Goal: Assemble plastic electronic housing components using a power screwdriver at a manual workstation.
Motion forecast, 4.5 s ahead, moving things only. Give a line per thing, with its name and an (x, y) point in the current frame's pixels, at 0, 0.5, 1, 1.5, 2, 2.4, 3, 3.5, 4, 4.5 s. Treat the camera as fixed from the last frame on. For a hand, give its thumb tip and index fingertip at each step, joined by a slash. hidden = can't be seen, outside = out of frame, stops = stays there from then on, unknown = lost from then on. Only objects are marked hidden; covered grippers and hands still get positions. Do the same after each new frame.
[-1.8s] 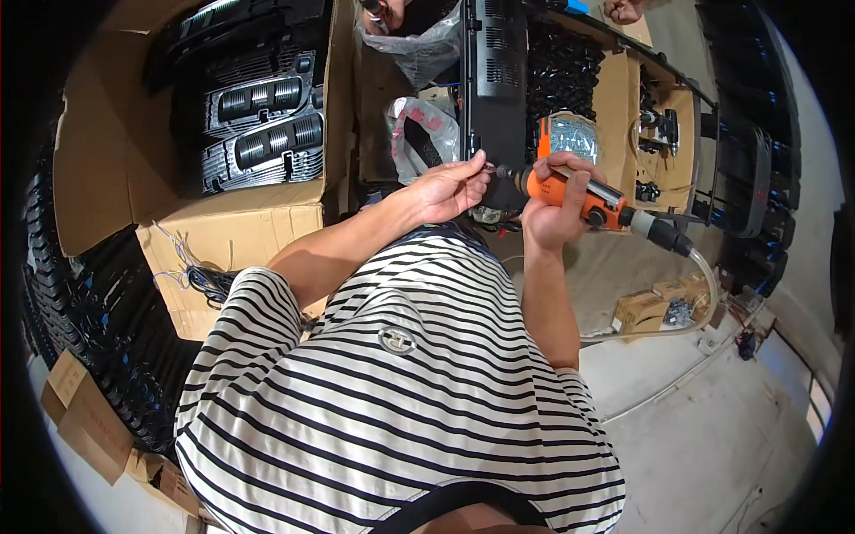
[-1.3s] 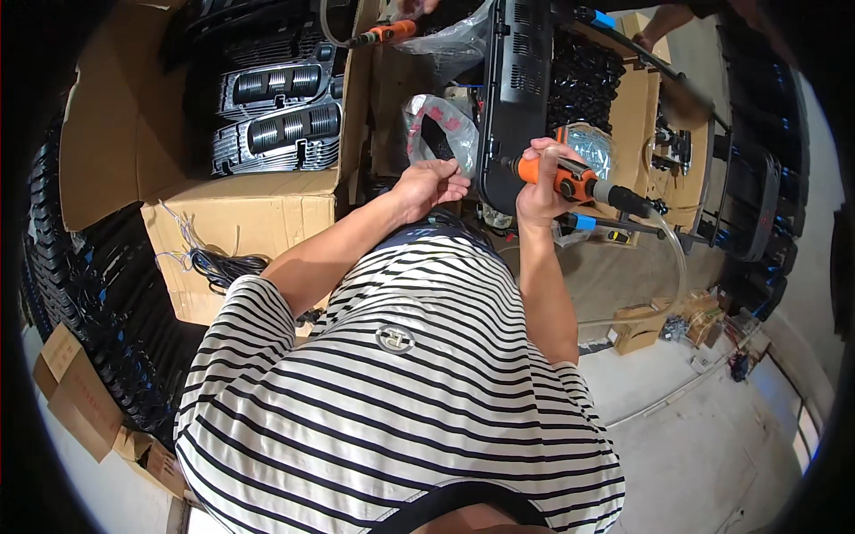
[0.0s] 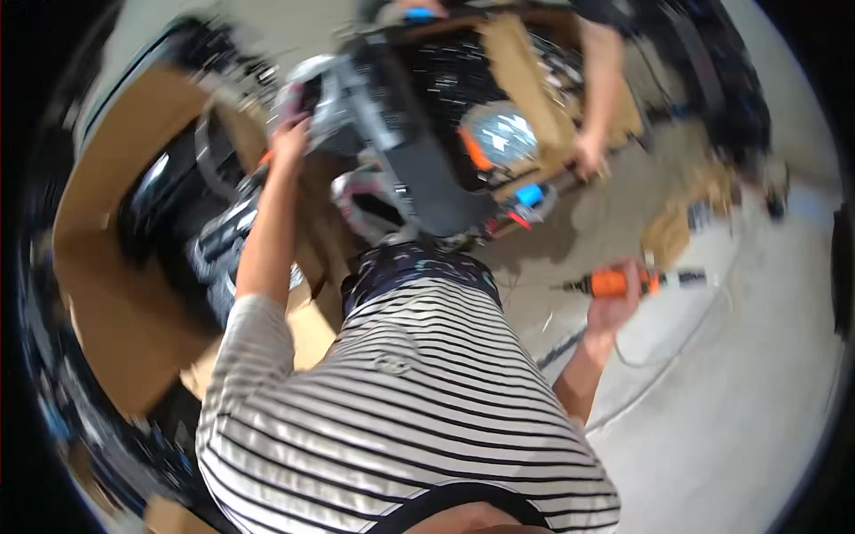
orange power screwdriver: (617, 282) (577, 218) (567, 213) (557, 208) stops
black tubular frame with blue clips: hidden hidden hidden hidden (712, 113) (696, 98) (703, 112) (738, 168) (676, 224) (620, 155)
left hand: (307, 119)/(307, 115) (324, 232)/(326, 231) (470, 320)/(464, 323) (658, 189)/(656, 184) (725, 106)/(722, 102) (712, 82)/(707, 74) (719, 103)/(718, 104) (742, 167)/(741, 163) (701, 280)/(700, 273) (483, 256)/(472, 262)
right hand: (632, 268)/(638, 263) (568, 219)/(574, 217) (549, 200)/(554, 195) (595, 248)/(594, 245) (617, 301)/(619, 301) (598, 313)/(592, 315) (637, 306)/(633, 307) (664, 244)/(656, 234) (624, 276)/(615, 273) (645, 219)/(642, 228)

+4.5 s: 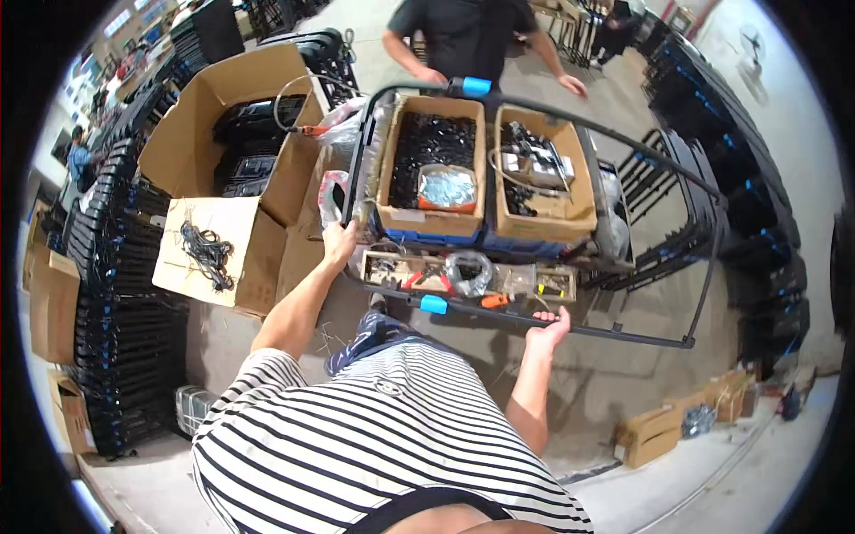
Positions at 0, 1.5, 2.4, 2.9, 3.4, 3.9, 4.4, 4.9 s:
black tubular frame with blue clips: (534, 214) (470, 174) (471, 182) stops
black power cord: hidden (176, 223) (279, 192) (350, 156) (476, 267) (398, 300) (377, 297) (378, 289)
left hand: (358, 218)/(353, 227) (179, 233)/(176, 240) (272, 214)/(279, 217) (341, 154)/(338, 179) (339, 262)/(337, 264) (387, 290)/(401, 285) (371, 289)/(382, 282) (376, 283)/(385, 271)
right hand: (566, 308)/(559, 317) (419, 222)/(421, 223) (276, 150)/(268, 155) (412, 126)/(393, 144) (742, 390)/(730, 370) (506, 283)/(474, 294) (387, 295)/(381, 319) (390, 285)/(374, 301)

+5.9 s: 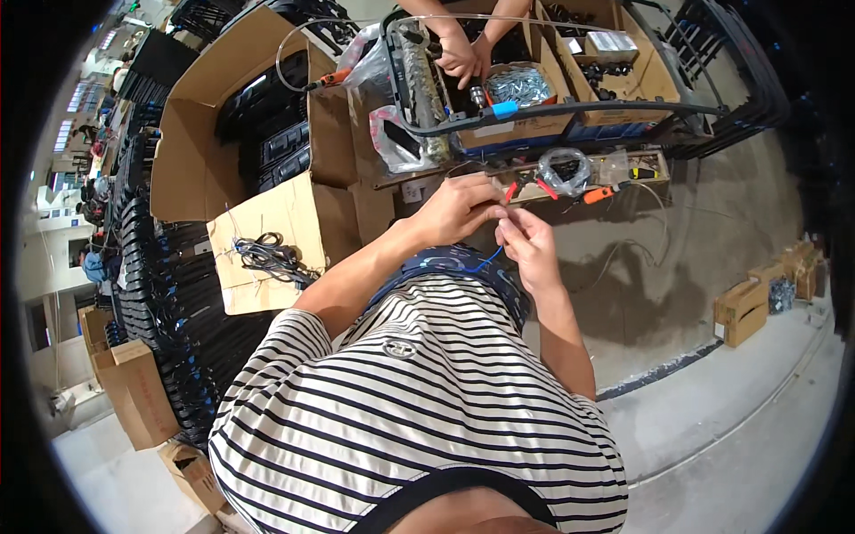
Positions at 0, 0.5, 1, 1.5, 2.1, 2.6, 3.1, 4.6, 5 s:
black power cord: (502, 227) (448, 182) (447, 158) (445, 149) (456, 150) (457, 175) (464, 181) (464, 196) (464, 197)
left hand: (504, 212)/(502, 199) (444, 163)/(443, 163) (436, 140)/(442, 128) (443, 134)/(447, 129) (450, 123)/(449, 125) (410, 51)/(406, 55) (452, 160)/(458, 169) (445, 158)/(451, 165) (452, 163)/(457, 167)
right hand: (502, 223)/(496, 222) (446, 171)/(442, 177) (451, 147)/(448, 149) (449, 143)/(447, 145) (452, 162)/(463, 166) (466, 205)/(474, 219) (464, 200)/(475, 214) (514, 163)/(512, 159) (464, 169)/(462, 165)

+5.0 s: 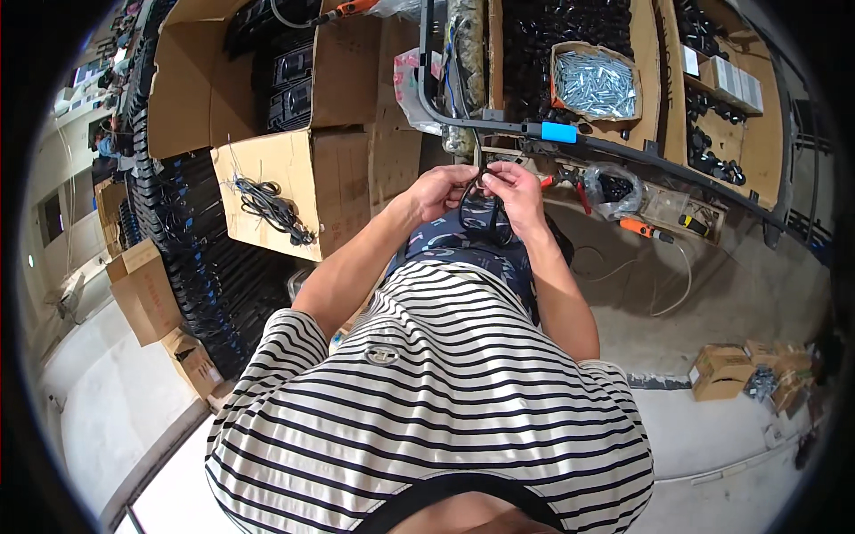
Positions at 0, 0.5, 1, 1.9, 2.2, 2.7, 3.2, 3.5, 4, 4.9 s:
red-handled pliers: (565, 183) (565, 183) (565, 183) (565, 183) (565, 183) (565, 183) (565, 183) (572, 191) (562, 213) (510, 208)
left hand: (474, 167)/(477, 175) (477, 168)/(481, 174) (480, 165)/(486, 168) (485, 154)/(490, 162) (481, 158)/(490, 161) (482, 161)/(493, 161) (479, 162)/(484, 165) (469, 162)/(480, 165) (476, 161)/(490, 163) (486, 160)/(491, 160)
right hand: (487, 178)/(487, 168) (489, 173)/(490, 165) (489, 173)/(489, 167) (486, 176)/(484, 165) (485, 176)/(484, 165) (484, 176)/(484, 164) (539, 176)/(557, 176) (550, 182)/(577, 185) (559, 210)/(562, 206) (497, 228)/(516, 215)

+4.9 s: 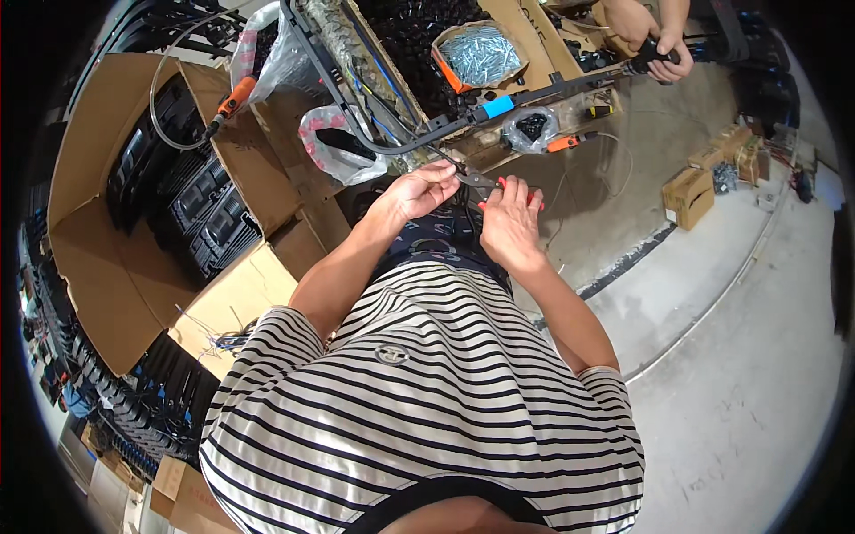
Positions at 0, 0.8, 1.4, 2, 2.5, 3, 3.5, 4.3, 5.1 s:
black power cord: (465, 200) (459, 204) (449, 210) (423, 181) (414, 175) (415, 174) (402, 189) (408, 195) hidden
red-handled pliers: (497, 188) (471, 207) (473, 209) (462, 201) (446, 187) (447, 183) (459, 177) (459, 177) (494, 158)
left hand: (449, 165)/(451, 164) (450, 158)/(453, 161) (441, 160)/(451, 162) (404, 147)/(402, 120) (412, 155)/(408, 136) (412, 147)/(404, 136) (412, 151)/(397, 140) (420, 148)/(404, 138) (202, 230)/(201, 231)
right hand: (498, 210)/(504, 191) (494, 235)/(504, 201) (497, 234)/(512, 195) (473, 227)/(487, 190) (447, 206)/(464, 176) (449, 206)/(457, 172) (455, 190)/(436, 169) (456, 190)/(437, 185) (498, 166)/(501, 158)

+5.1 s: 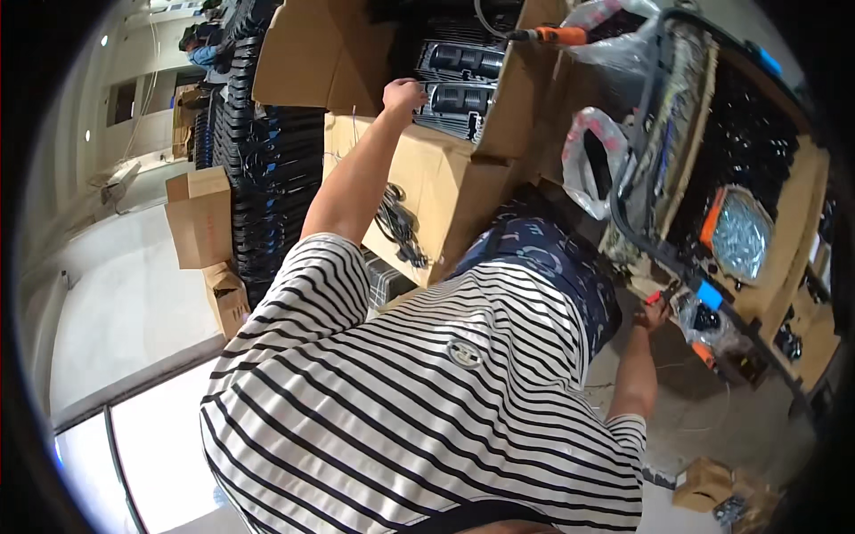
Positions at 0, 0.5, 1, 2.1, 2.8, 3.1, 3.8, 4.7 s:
orange power screwdriver: (704, 354) (704, 354) (704, 354) (706, 361) (708, 402) (712, 388) (813, 379) hidden
black vented plastic housing cover: (457, 103) (466, 112) (392, 64) (662, 129) (676, 119) stops
handful of small black screws: hidden hidden hidden hidden hidden (605, 177) (578, 150) (625, 145)
left hand: (430, 81)/(429, 80) (437, 92)/(435, 93) (345, 54)/(356, 39) (685, 99)/(698, 99) (609, 191)/(615, 184) (609, 193)/(613, 190) (588, 133)/(592, 142) (642, 145)/(657, 156)
right hand: (654, 301)/(662, 298) (618, 343)/(615, 342) (688, 353)/(688, 352) (699, 349)/(700, 346) (715, 447)/(723, 419) (737, 444)/(747, 412) unknown

